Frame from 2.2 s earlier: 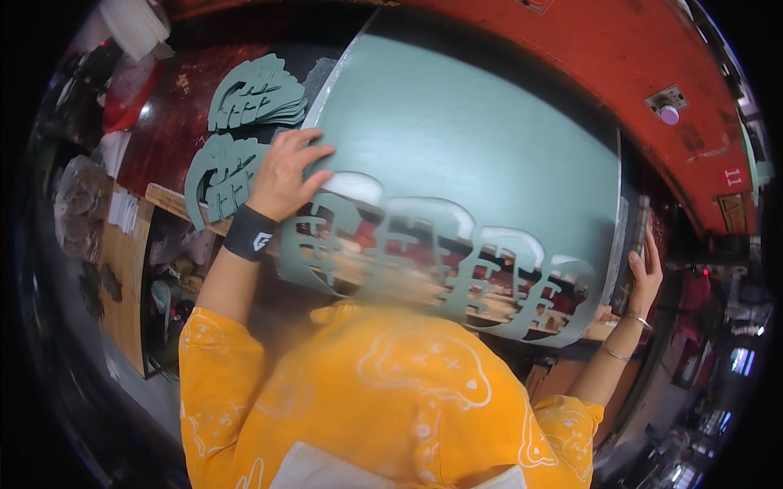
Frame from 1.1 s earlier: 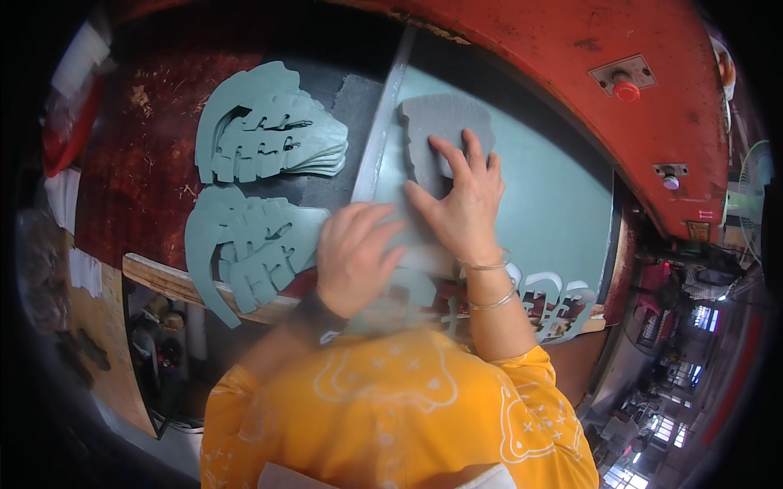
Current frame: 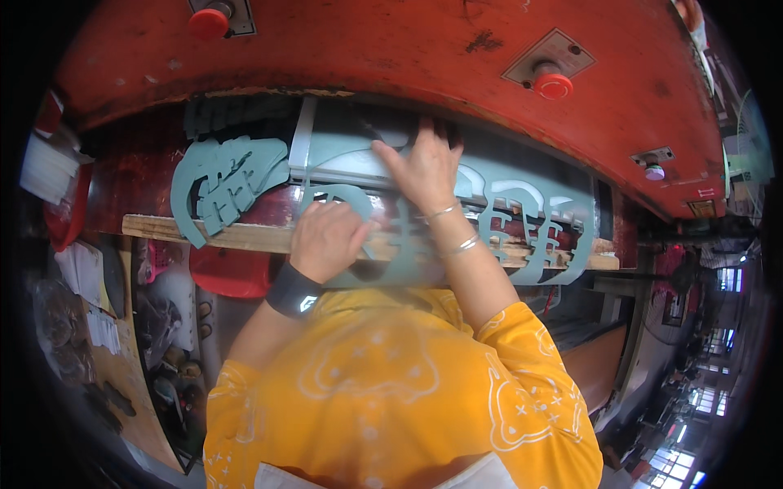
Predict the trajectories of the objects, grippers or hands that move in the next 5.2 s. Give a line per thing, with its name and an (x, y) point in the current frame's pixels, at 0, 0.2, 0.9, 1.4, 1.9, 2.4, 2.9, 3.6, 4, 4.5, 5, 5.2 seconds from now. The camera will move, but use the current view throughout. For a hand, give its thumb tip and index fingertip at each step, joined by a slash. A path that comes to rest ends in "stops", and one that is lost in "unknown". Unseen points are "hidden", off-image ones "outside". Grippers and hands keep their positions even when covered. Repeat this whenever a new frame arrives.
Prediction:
grey metal cutting die: (394, 130) (403, 131) hidden hidden (393, 126) (384, 75) (455, 84) (463, 137) (458, 154) (453, 175) (447, 196) (442, 206)
dark red sliding press table with wooden edge: (361, 202) (363, 202) (370, 212) (375, 208) (371, 202) (358, 147) (358, 147) (389, 193) (402, 219) (419, 228) (403, 282) (423, 320)
left hand: (367, 226)/(351, 232) (366, 226)/(350, 232) (362, 224)/(349, 229) (360, 221)/(347, 224) (368, 229)/(355, 235) (327, 126)/(326, 95) unknown
right hand: (378, 146)/(424, 115) (380, 147)/(423, 115) (654, 216)/(663, 209) (476, 256)/(491, 225) (499, 207)/(505, 196) (382, 131)/(393, 85) (443, 132)/(452, 97) (656, 121)/(675, 141) (576, 216)/(585, 200) (492, 259)/(499, 242) (447, 234)/(475, 179) (423, 259)/(445, 208)

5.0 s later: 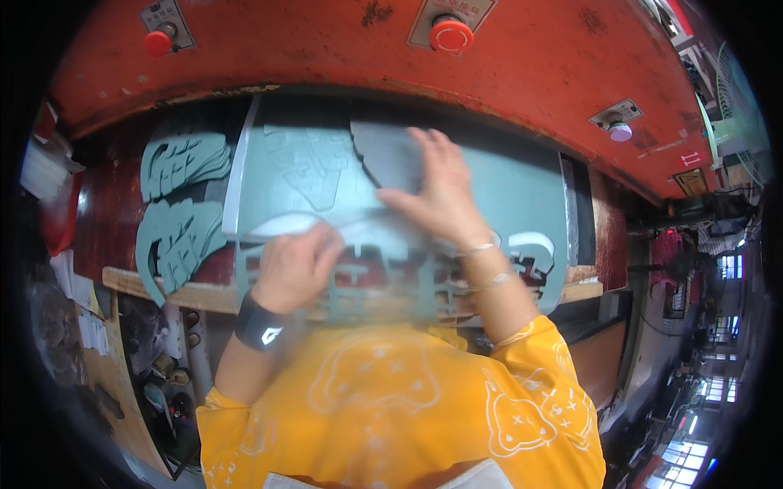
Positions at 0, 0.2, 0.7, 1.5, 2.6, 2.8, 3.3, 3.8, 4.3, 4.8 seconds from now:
grey metal cutting die: (391, 156) (388, 167) (472, 195) (469, 232) (469, 232) (469, 232) (483, 253) (538, 268) (541, 269) (538, 276)
dark red sliding press table with wooden edge: (324, 232) (334, 267) (334, 267) (353, 311) (352, 307) (352, 293) (356, 309) stops
left hand: (332, 241)/(329, 227) (331, 224)/(335, 189) (330, 246)/(329, 202) (384, 352)/(382, 346) (377, 338)/(368, 339) (381, 347)/(373, 346) (449, 327)/(443, 274) (476, 324)/(476, 275) (470, 313)/(472, 297) (423, 353)/(426, 343)
right hand: (390, 193)/(418, 135) (367, 222)/(388, 167) (465, 244)/(479, 195) (622, 195)/(660, 204) (456, 354)/(463, 334) (486, 321)/(490, 296) (473, 308)/(495, 263) (530, 297)/(544, 261) (526, 293)/(542, 264) (550, 281)/(560, 261)

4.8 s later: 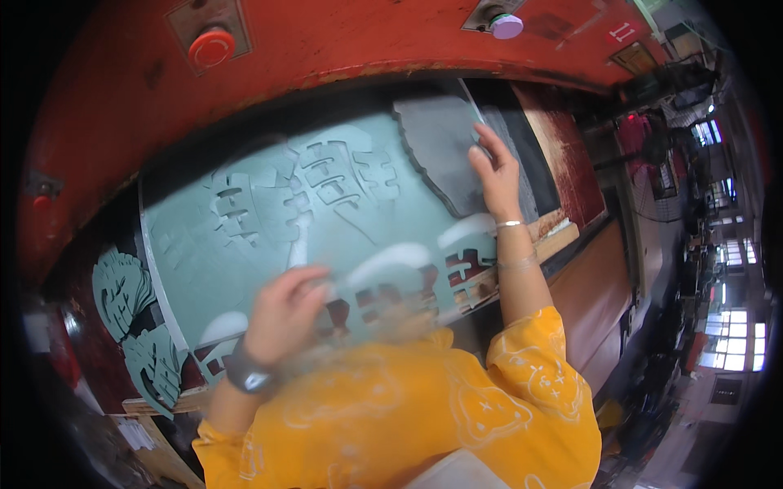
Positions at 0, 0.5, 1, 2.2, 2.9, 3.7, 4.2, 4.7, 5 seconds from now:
grey metal cutting die: (443, 149) (460, 195) hidden hidden (549, 286) (548, 293) stops
large green sheet: (330, 226) (330, 226) (330, 226) (330, 226) (330, 226) (349, 304) (357, 283) (361, 299) (361, 299)
bunch of green slotted cut pieces: hidden hidden hidden hidden (457, 284) (457, 284) (459, 314) (455, 293) (446, 298)
dark red sliding press table with wooden edge: (275, 275) (289, 291) (243, 290) (309, 329) stops
left hand: (321, 292)/(324, 279) (305, 342)/(301, 342) (319, 313)/(313, 311) (491, 290)/(466, 267) (273, 447)/(249, 438) (253, 480)/(236, 469) (479, 383)/(497, 374) (508, 334)/(511, 321) (491, 337)/(499, 320)
right hand: (468, 152)/(474, 127) (540, 73)/(579, 73) (496, 226)/(507, 205) (475, 307)/(489, 272) (535, 300)/(548, 270) (530, 380)/(532, 381) (518, 357)/(525, 346) (529, 361)/(545, 347) (502, 352)/(514, 335)

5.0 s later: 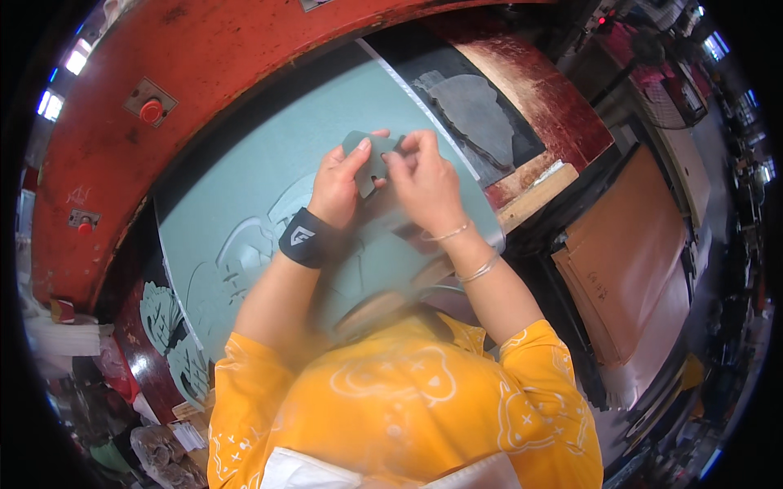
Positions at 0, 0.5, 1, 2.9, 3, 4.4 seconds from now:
bunch of green slotted cut pieces: (373, 165) (270, 102) (326, 236) (244, 235) (242, 238) (193, 187)
left hand: (355, 139)/(375, 129) (255, 92)/(270, 73) (343, 269)/(362, 237) (205, 244)/(225, 239) (200, 241)/(222, 238) (133, 192)/(151, 178)
right hand: (390, 163)/(407, 146) (438, 189)/(436, 185) (434, 184)/(436, 175) (260, 282)/(242, 258) (248, 283)/(228, 258) (292, 267)/(303, 268)

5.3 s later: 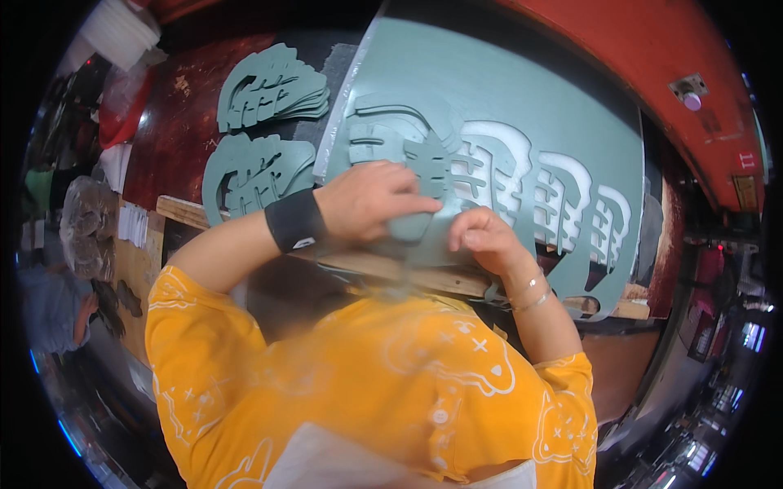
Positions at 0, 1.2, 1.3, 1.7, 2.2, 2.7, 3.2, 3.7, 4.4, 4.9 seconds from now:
stack of green cut pieces: (254, 175) (254, 175) (254, 175) (254, 175) (254, 175) (253, 186) (221, 168) (225, 160) (216, 179) (216, 179)
bunch of green slotted cut pieces: (414, 177) (261, 10) (215, 35) (148, 114) (250, 170) hidden hidden hidden hidden hidden
left hand: (403, 223)/(433, 203) outside outside (131, 104)/(134, 108) (182, 137)/(174, 141) (228, 181)/(234, 165) (225, 192)/(183, 143) (223, 196)/(183, 140) (167, 163)/(150, 153) (325, 123)/(315, 100)
right hand: (461, 243)/(449, 245) (408, 233)/(406, 214) (422, 226)/(418, 202) (461, 201)/(460, 182) (399, 172)/(391, 146) (266, 175)/(274, 147) (263, 169)/(238, 117) (276, 172)/(273, 122) (415, 155)/(405, 111) (635, 266)/(639, 255)

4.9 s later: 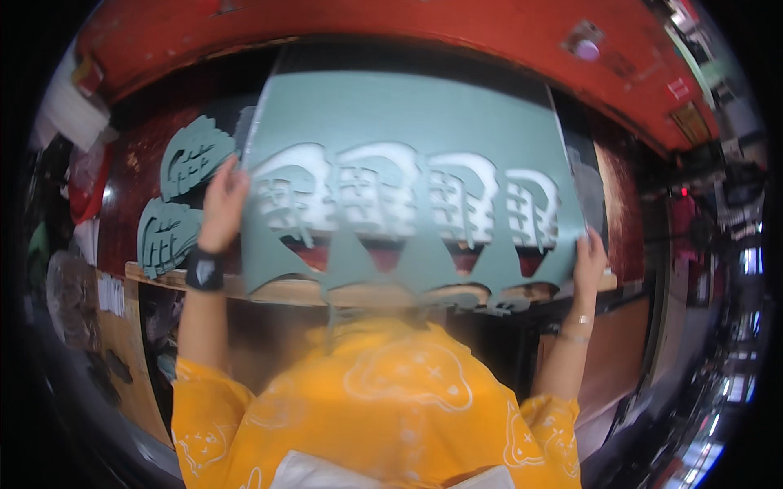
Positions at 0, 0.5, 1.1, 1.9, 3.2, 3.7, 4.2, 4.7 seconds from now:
grey metal cutting die: (590, 196) (590, 196) (589, 199) (279, 122) (301, 198) (301, 198) (301, 198) (298, 187)
large green sheet: (410, 177) (431, 198) (412, 188) (411, 229) stops
dark red sliding press table with wooden edge: (343, 196) (343, 196) (343, 196) (343, 196) (333, 227) (322, 237) (331, 237) (315, 254)
left hand: (243, 177)/(236, 159) (234, 203)/(232, 179) (262, 220)/(257, 188) (285, 221)/(276, 190) (293, 264)/(287, 266) (293, 260)/(283, 266) (312, 276)/(300, 282) (273, 217)/(269, 187)
right hand: (581, 236)/(584, 225) (565, 284)/(567, 272) (582, 221)/(592, 196) (303, 170)/(303, 136) (624, 132)/(655, 152) (404, 280)/(418, 262) (431, 296)/(440, 274) (300, 241)/(302, 187)

